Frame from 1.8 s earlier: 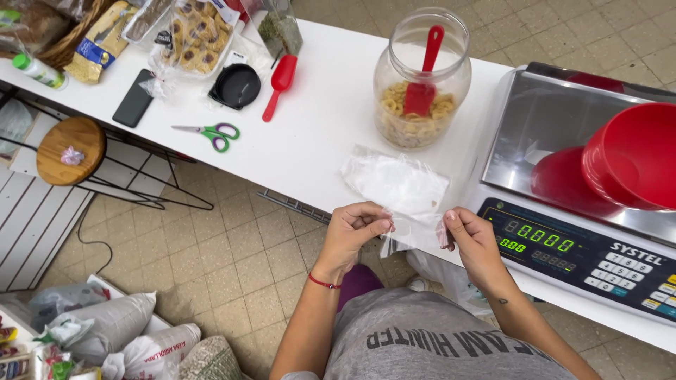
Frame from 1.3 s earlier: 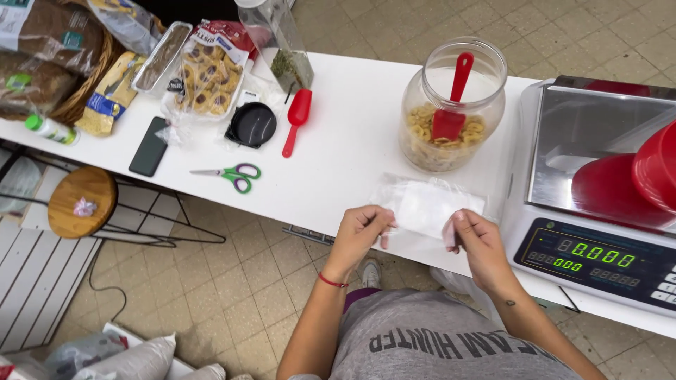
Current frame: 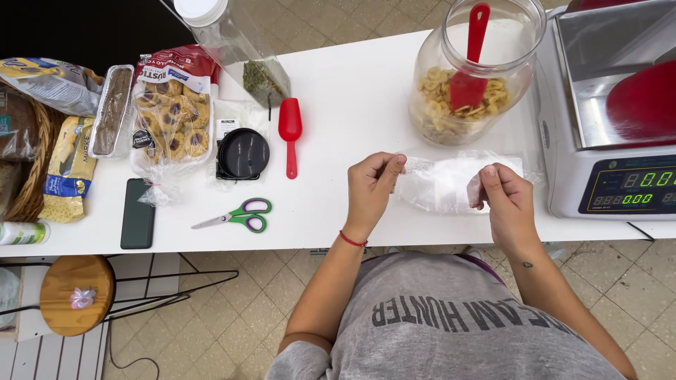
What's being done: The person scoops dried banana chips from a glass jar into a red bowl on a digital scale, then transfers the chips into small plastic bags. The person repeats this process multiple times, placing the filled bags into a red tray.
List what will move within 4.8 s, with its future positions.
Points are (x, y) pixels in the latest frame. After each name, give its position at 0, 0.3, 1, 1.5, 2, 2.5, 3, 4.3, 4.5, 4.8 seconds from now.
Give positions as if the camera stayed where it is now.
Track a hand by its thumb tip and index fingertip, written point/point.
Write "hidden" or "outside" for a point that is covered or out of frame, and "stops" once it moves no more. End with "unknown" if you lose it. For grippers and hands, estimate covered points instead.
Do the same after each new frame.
small clear plastic bag: (441, 184) (451, 184) (437, 189) (441, 191) (439, 192) (434, 189) (436, 192) (440, 199) (443, 214) (438, 211)
left hand: (401, 156)/(404, 173) (421, 184)/(416, 161) (399, 169)/(404, 163) (408, 176)/(411, 173) (406, 172)/(405, 167) (398, 168)/(401, 177) (404, 172)/(402, 171) (422, 191)/(420, 188) (440, 208)/(441, 198) (432, 204)/(432, 196)
right hand: (489, 164)/(475, 191) (493, 159)/(479, 184) (469, 179)/(458, 203) (481, 176)/(470, 200) (478, 178)/(467, 204) (472, 180)/(463, 205) (471, 181)/(460, 206) (464, 197)/(492, 164) (441, 210)/(448, 194) (449, 199)/(449, 202)

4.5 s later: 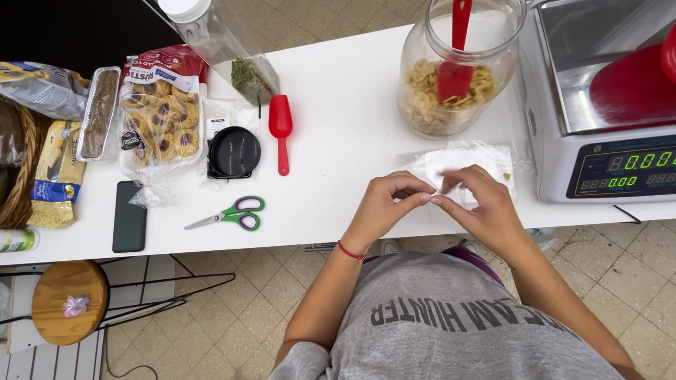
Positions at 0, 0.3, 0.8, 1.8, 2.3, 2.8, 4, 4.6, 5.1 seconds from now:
small clear plastic bag: (435, 203) (431, 200) (430, 209) (441, 218) (438, 219) (438, 211) (456, 156) (449, 172) (454, 163)
left hand: (432, 197)/(432, 187) (424, 193)/(424, 186) (429, 186)/(424, 199) (436, 191)/(438, 190) (433, 190)/(431, 193) (432, 197)/(427, 199) (452, 229)/(456, 185) (413, 170)/(414, 171) (411, 171)/(411, 166)
right hand: (433, 199)/(440, 182) (440, 188)/(441, 191) (432, 194)/(432, 189) (443, 187)/(438, 197) (446, 185)/(443, 198) (446, 186)/(445, 198) (516, 141)/(486, 155) (507, 145)/(493, 155) (494, 153)/(489, 160)

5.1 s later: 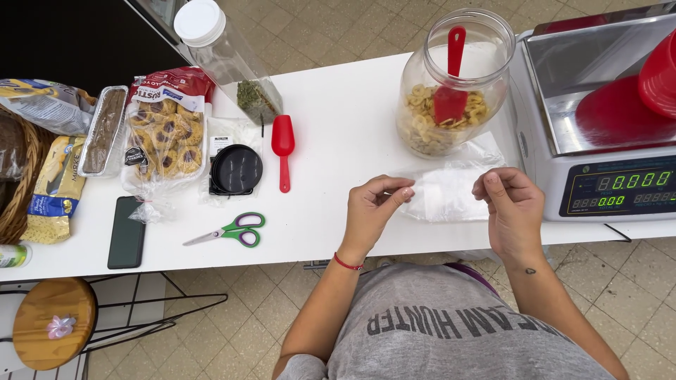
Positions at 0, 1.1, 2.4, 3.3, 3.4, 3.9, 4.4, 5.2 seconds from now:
small clear plastic bag: (452, 182) (423, 191) (437, 200) (461, 202) (461, 202) (471, 210) (460, 221) (448, 206)
left hand: (412, 189)/(411, 184) (389, 187)/(397, 206) (406, 194)/(408, 196) (425, 207)/(431, 201) (429, 207)/(431, 204) (436, 215)/(441, 216) (436, 218)/(437, 228) (430, 197)/(428, 206)
right hand: (490, 172)/(486, 179) (467, 192)/(454, 204) (469, 201)/(461, 216) (498, 182)/(492, 205) (494, 190)/(487, 210) (503, 185)/(496, 202) (479, 194)/(477, 203) (467, 210)/(461, 195)

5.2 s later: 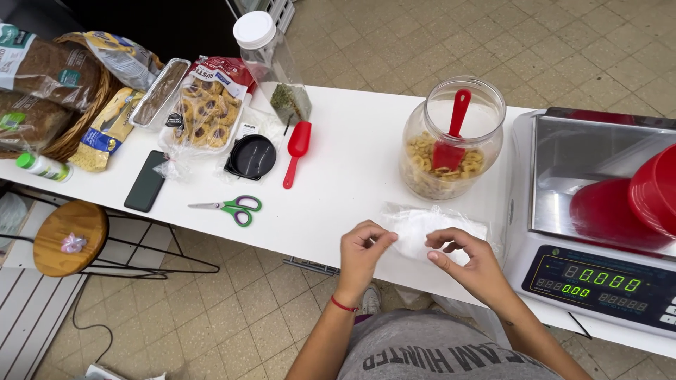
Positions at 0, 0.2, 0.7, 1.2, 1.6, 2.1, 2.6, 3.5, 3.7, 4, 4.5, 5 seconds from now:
small clear plastic bag: (412, 245) (420, 260) (415, 262) (410, 255) (421, 273) (408, 262) (401, 266) (432, 278) (432, 284) (426, 287) (423, 283) (458, 314)
left hand: (398, 231)/(394, 239) (423, 244)/(418, 251) (418, 256)/(411, 253) (413, 244)/(403, 252) (399, 229)/(396, 251) (405, 243)/(405, 244) (404, 243)/(400, 251) (428, 298)/(436, 262) (426, 270)/(435, 260) (430, 262)/(430, 262) (435, 257)/(432, 257) (425, 283)/(421, 284)
right hand: (427, 253)/(428, 239) (422, 252)/(421, 251) (418, 250)/(417, 255) (423, 252)/(434, 250) (424, 247)/(421, 254) (416, 255)/(418, 260) (413, 249)/(412, 254) (436, 250)/(432, 263) (436, 249)/(436, 261) (437, 248)/(432, 259) (430, 267)/(432, 244) (462, 268)/(462, 279)

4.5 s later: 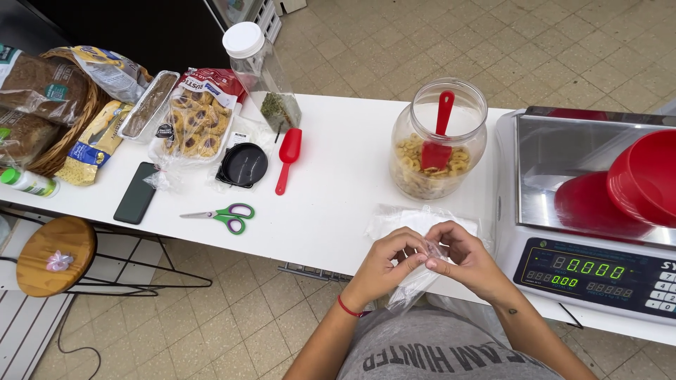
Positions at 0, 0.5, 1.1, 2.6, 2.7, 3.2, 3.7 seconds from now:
small clear plastic bag: (418, 280) (454, 309) (424, 305) (420, 252) (422, 252) (413, 246) (403, 253)
left hand: (428, 253)/(426, 253) (420, 280)/(416, 281) (415, 286)/(412, 298) (404, 236)/(398, 237) (407, 243)/(400, 239) (404, 252)/(395, 248) (399, 263)/(409, 253)
right hand: (424, 264)/(425, 242) (455, 263)/(456, 274) (441, 282)/(454, 294) (421, 269)/(427, 270) (420, 270)/(428, 270) (428, 260)/(440, 259) (417, 266)/(405, 261)

